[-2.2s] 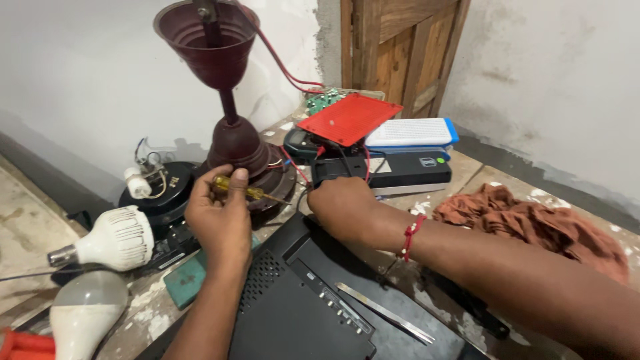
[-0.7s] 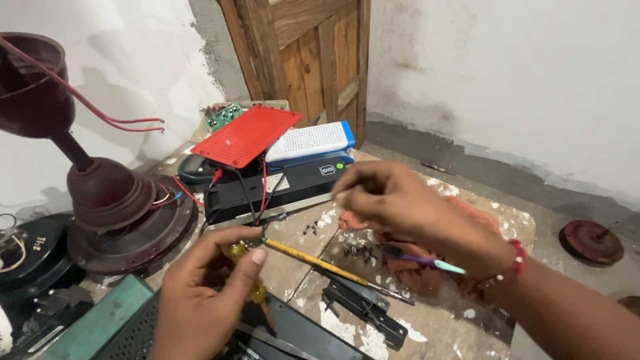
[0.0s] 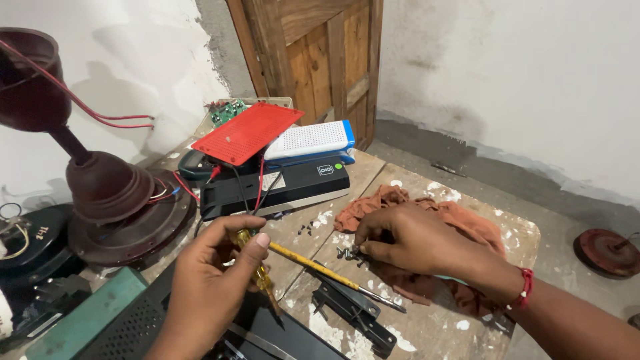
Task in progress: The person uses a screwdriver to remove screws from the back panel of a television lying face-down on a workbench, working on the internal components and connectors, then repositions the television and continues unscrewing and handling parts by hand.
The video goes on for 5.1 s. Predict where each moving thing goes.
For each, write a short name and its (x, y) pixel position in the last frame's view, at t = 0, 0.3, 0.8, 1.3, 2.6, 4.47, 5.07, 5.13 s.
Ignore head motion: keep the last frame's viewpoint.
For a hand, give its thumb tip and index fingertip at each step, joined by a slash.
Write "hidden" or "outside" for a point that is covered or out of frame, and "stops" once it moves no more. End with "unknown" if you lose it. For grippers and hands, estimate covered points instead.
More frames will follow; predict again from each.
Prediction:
small yellow tester screwdriver: (261, 276) (268, 275) (248, 270) (172, 262) outside outside outside outside
metal tweezers: (262, 343) (262, 343) (262, 343) (262, 343) (283, 312) hidden outside outside
left hand: (264, 240)/(264, 227) (270, 240)/(270, 227) (246, 232)/(243, 223) (166, 236)/(144, 242) outside outside outside outside
right hand: (367, 250)/(359, 242) (368, 252)/(362, 244) (367, 239)/(361, 233) (300, 241)/(287, 226) (237, 308)/(249, 280) (226, 269)/(200, 243) outside/(144, 311) (177, 358)/(143, 307)

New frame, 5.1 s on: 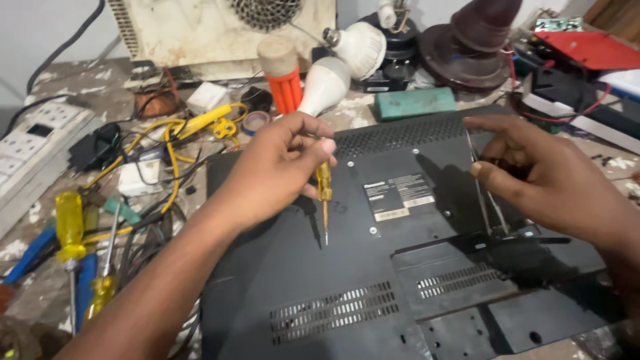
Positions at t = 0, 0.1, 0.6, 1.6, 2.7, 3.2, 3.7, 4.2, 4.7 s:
small yellow tester screwdriver: (324, 188) (329, 186) (398, 185) (443, 237) (449, 197) (446, 201) outside (634, 221) (550, 274)
metal tweezers: (484, 185) (488, 182) (523, 159) (549, 207) (559, 207) stops
black plastic cable strap: (520, 250) (520, 250) (520, 250) (520, 250) hidden hidden (537, 280) (523, 265) (522, 247)
left hand: (329, 147)/(332, 136) (332, 146)/(338, 132) (404, 142)/(418, 146) (497, 242)/(482, 237) (442, 170)/(434, 155) (438, 181)/(429, 172) (498, 263)/(496, 233) (515, 247)/(513, 237) (479, 264)/(471, 246)
right hand: (481, 172)/(476, 125) (486, 168)/(482, 121) (525, 140)/(524, 100) (532, 189)/(527, 170) (503, 238)/(499, 213) (451, 216)/(459, 192) outside outside/(638, 198) (537, 290)/(538, 279)

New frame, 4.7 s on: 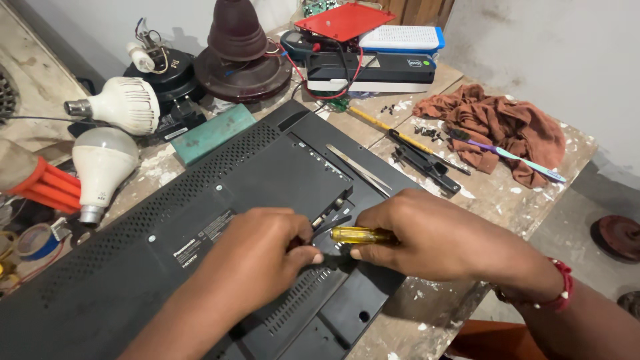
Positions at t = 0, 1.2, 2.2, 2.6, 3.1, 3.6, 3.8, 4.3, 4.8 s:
small yellow tester screwdriver: (365, 236) (299, 196) (352, 236) (345, 235) (345, 239) (344, 235) (343, 233) (335, 230) (315, 224)
black plastic cable strap: (325, 232) hidden hidden (336, 242) stops
left hand: (317, 257)/(306, 243) (234, 213)/(222, 202) (234, 214)/(227, 202) (233, 215)/(228, 205) (225, 215)/(217, 201) (227, 211)/(219, 196) (227, 212)/(220, 199) (230, 217)/(224, 203) (291, 229)/(300, 194)
right hand: (358, 258)/(362, 243) (289, 213)/(290, 199) (355, 237)/(356, 222) (343, 240)/(346, 227) (343, 242)/(346, 228) (339, 234)/(345, 223) (337, 233)/(343, 221) (326, 233)/(336, 219) (299, 254)/(325, 223)

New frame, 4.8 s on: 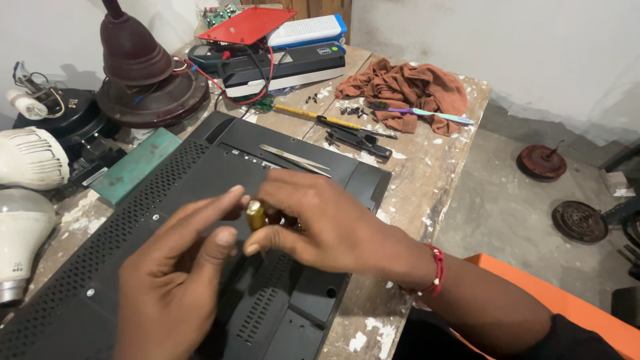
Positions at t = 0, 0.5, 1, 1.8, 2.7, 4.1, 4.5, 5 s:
small yellow tester screwdriver: (257, 220) (218, 244) (214, 244) (229, 243) (232, 247) (203, 236) (210, 243) (215, 246)
left hand: (234, 232)/(234, 195) (192, 235)/(190, 218) (191, 235)/(182, 225) (208, 233)/(211, 218) (226, 238)/(203, 232) (187, 228)/(178, 191) (192, 234)/(187, 196) (202, 240)/(197, 202)
right hand: (248, 253)/(268, 217) (334, 151)/(335, 150) (370, 132)/(369, 144) (367, 132)/(367, 147) (367, 134)/(366, 148) (295, 188)/(296, 181) stops

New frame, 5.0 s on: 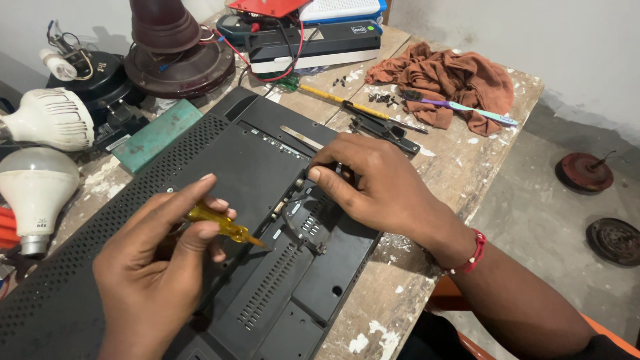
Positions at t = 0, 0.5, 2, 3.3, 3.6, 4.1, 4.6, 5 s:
small yellow tester screwdriver: (225, 226) (231, 226) (237, 220) (228, 224) (232, 224) (228, 217) (231, 222) (232, 221)
left hand: (213, 218)/(211, 179) (228, 219)/(211, 183) (230, 216)/(225, 176) (220, 210)/(201, 187) (229, 215)/(210, 166) (218, 211)/(208, 167) (223, 214)/(212, 173) (222, 215)/(213, 175)

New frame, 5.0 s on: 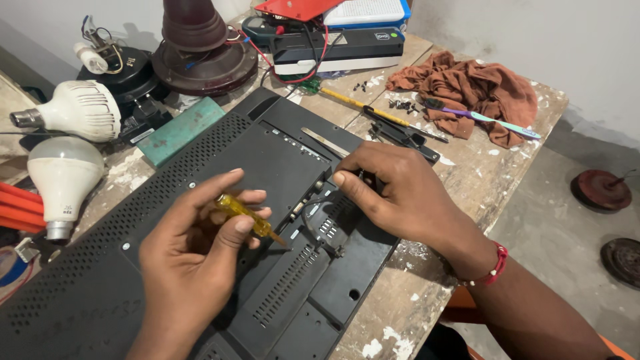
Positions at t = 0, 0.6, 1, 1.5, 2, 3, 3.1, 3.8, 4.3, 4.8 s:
left hand: (245, 215)/(238, 175) (261, 224)/(251, 191) (266, 221)/(253, 168) (268, 219)/(256, 182) (251, 212)/(253, 175) (254, 211)/(248, 181) (255, 211)/(238, 190) (258, 210)/(246, 184) (262, 215)/(252, 186) (266, 216)/(255, 161)

